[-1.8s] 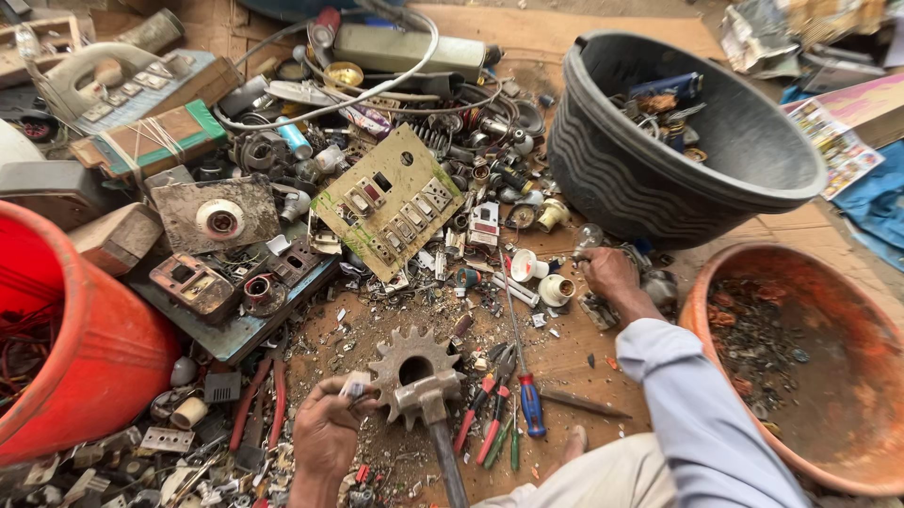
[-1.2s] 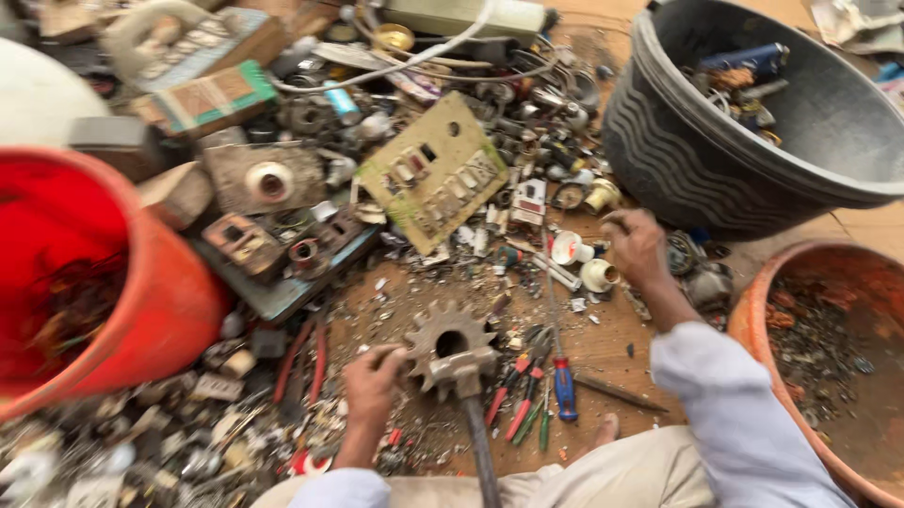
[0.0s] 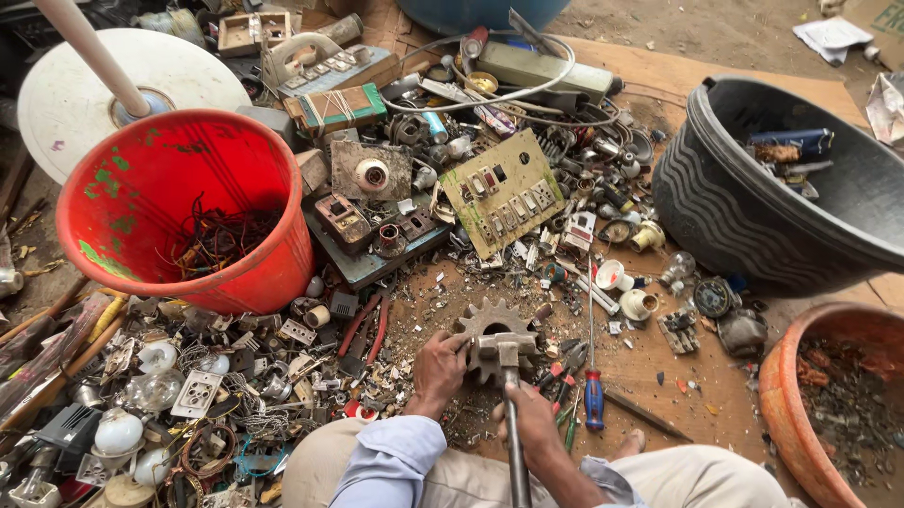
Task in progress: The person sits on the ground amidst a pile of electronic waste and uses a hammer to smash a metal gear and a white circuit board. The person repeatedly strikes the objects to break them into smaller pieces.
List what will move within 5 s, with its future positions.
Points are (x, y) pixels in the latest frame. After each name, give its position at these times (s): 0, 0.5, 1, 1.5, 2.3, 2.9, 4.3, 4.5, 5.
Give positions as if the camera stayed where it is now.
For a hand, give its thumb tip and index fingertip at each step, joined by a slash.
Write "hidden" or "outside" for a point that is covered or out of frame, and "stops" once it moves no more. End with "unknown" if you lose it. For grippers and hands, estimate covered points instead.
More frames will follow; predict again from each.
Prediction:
metal hammer: (510, 370) (503, 345) (496, 343) (504, 345) (516, 372) stops
red and black handled pliers: (564, 374) (564, 374) (564, 374) (564, 374) (564, 374) (564, 374) (585, 378) (587, 382) (506, 405)
small white electrical switch: (463, 343) (465, 339) (461, 338) (474, 344) (501, 354) (505, 355) (464, 370) stops
left hand: (467, 341)/(466, 335) (465, 341)/(466, 336) (465, 342)/(466, 337) (464, 342)/(464, 336) (498, 354)/(502, 358) (497, 358)/(500, 370) (472, 334)/(484, 330) (467, 330)/(475, 331) (471, 334)/(475, 341)
right hand: (509, 383)/(501, 391) (504, 377)/(518, 351) (500, 374)/(515, 349) (506, 374)/(521, 347) (517, 363)/(514, 359) (510, 364)/(508, 365) (589, 409)/(582, 374) (619, 448)/(583, 375) (531, 465)/(503, 417)

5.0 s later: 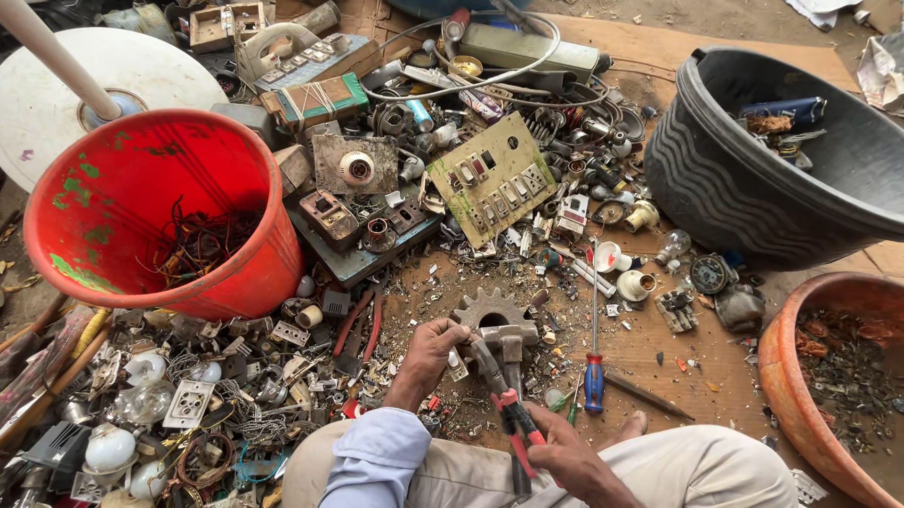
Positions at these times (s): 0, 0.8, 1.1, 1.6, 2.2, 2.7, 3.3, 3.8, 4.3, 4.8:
red and black handled pliers: (504, 398) (506, 402) (507, 401) (511, 393) (510, 393) (507, 393) (566, 359) (561, 359) (567, 365) (575, 354)
left hand: (466, 328)/(470, 336) (471, 330)/(474, 338) (476, 329)/(471, 348) (473, 333)/(480, 334) (474, 328)/(477, 334) (468, 320)/(472, 339) (453, 315)/(459, 327) stops
right hand: (533, 458)/(502, 410) (529, 454)/(505, 424) (522, 452)/(513, 437) (527, 442)/(525, 421) (525, 439)/(520, 414) (524, 437)/(521, 411) (576, 402)/(580, 392) (572, 398)/(574, 379) (571, 408)/(566, 392) (573, 394)/(579, 385)

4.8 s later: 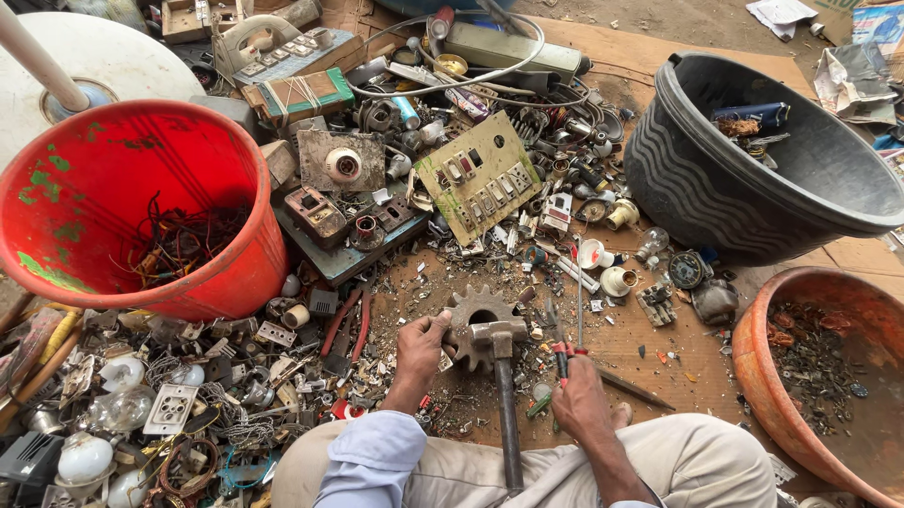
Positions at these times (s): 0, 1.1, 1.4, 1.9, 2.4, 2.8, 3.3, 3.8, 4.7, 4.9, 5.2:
metal hammer: (503, 360) (503, 360) (503, 360) (506, 366) (502, 348) (499, 340) (503, 345) (499, 347) (503, 353) (483, 358) (501, 351)
red and black handled pliers: (564, 349) (549, 376) stops
small white electrical switch: (444, 361) (482, 400) (492, 410) (468, 361) (455, 335) stops
left hand: (446, 312)/(451, 329) (491, 358)/(486, 373) (459, 353)/(492, 363) (453, 357)/(459, 342) (439, 342)/(439, 330) (436, 341)/(438, 327) (437, 343)/(437, 331) (438, 341)/(439, 330) (427, 336)/(427, 326) (412, 331)/(419, 324) (414, 328)/(420, 322)
right hand: (563, 389)/(568, 379) (543, 372)/(520, 378) (568, 373)/(551, 379) (505, 404)/(509, 394) (500, 383)/(500, 377) (499, 377)/(509, 357) (502, 381)/(518, 354) (499, 384)/(514, 355) (501, 390)/(514, 361) (490, 388)/(502, 360) (498, 390)/(511, 360)

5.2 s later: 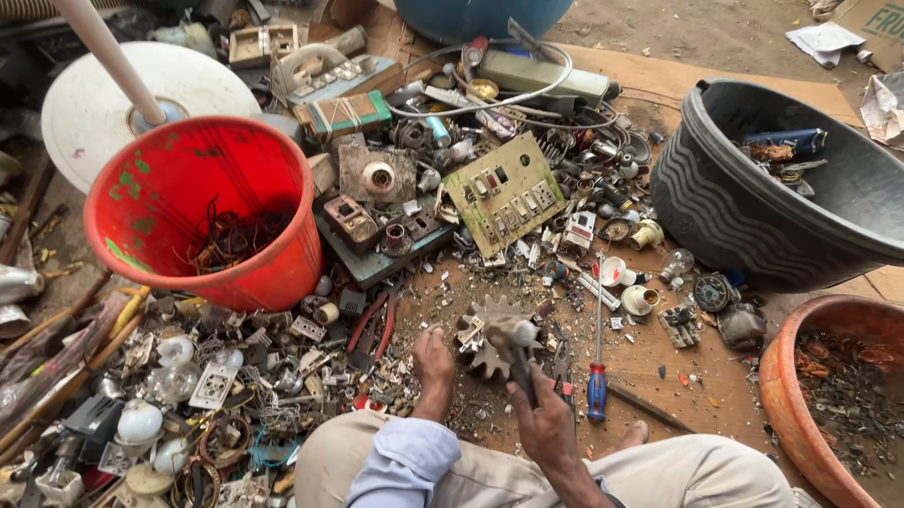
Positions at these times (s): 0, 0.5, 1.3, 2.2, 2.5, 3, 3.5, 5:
metal hammer: (517, 353) (527, 347) (504, 363) (528, 351) (511, 351) (516, 359) (544, 358) (507, 349)
left hand: (437, 330)/(442, 326) (464, 341)/(467, 329) (458, 334)/(463, 336) (475, 349)/(476, 341) (474, 350)/(474, 338) (431, 331)/(439, 326) (429, 326)/(438, 323) (453, 331)/(458, 330)
right hand: (513, 389)/(526, 363) (524, 384)/(536, 367) (505, 399)/(521, 373) (524, 382)/(529, 373) (511, 388)/(525, 366) (513, 389)/(527, 364) (530, 388)/(544, 357) (509, 384)/(520, 356)

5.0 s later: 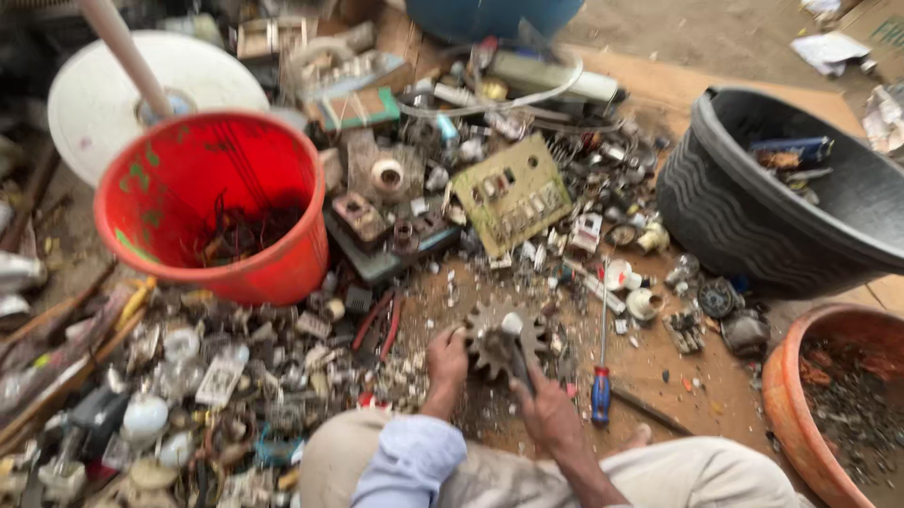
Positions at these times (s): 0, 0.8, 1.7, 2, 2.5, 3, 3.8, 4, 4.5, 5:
metal hammer: (511, 350) (535, 372) stops
left hand: (458, 332)/(462, 330) (472, 343)/(472, 337) (427, 351)/(425, 350) (483, 359)/(481, 355) (480, 353)/(480, 353) (485, 390)/(484, 397) (438, 362)/(430, 364) (381, 362)/(370, 356) (475, 396)/(465, 383) (473, 379)/(464, 371)
right hand: (514, 385)/(525, 357) (536, 383)/(546, 383) (531, 382)/(528, 378) (527, 395)/(523, 382) (520, 390)/(514, 383) (522, 393)/(508, 399) (611, 382)/(605, 377) (625, 376)/(623, 368) (568, 392)/(562, 388) (551, 402)/(552, 401)

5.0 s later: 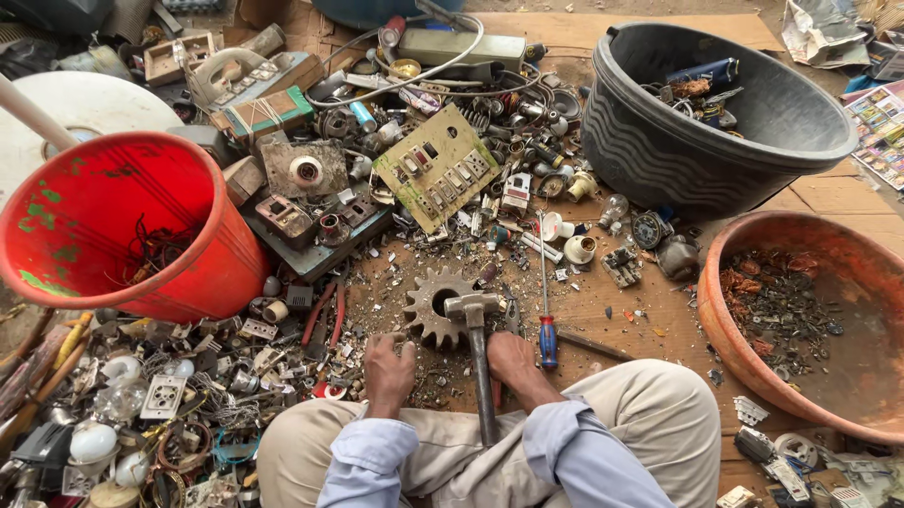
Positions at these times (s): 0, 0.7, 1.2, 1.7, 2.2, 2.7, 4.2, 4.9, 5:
metal hammer: (476, 332) (476, 332) (476, 332) (476, 332) (476, 332) (476, 332) (462, 306) (442, 315) (443, 308)
switchboard panel with yellowish front and white back: (436, 168) (436, 168) (436, 168) (436, 168) (431, 162) (509, 146) (411, 307) (397, 316) (397, 314)
left hand: (408, 344)/(401, 339) (412, 334)/(403, 329) (413, 338)/(410, 337) (398, 310)/(398, 314) (394, 305)/(394, 304) (387, 306)/(389, 309) (358, 313)/(353, 312) (341, 321)/(339, 326) (341, 320)/(340, 326)
right hand: (496, 354)/(498, 353) (501, 292)/(490, 294) (384, 344)/(386, 326) (512, 243)/(518, 238) (397, 216)/(416, 180) (545, 157)/(539, 154) (462, 320)/(475, 318) (444, 336)/(452, 317) (444, 337)/(454, 315)

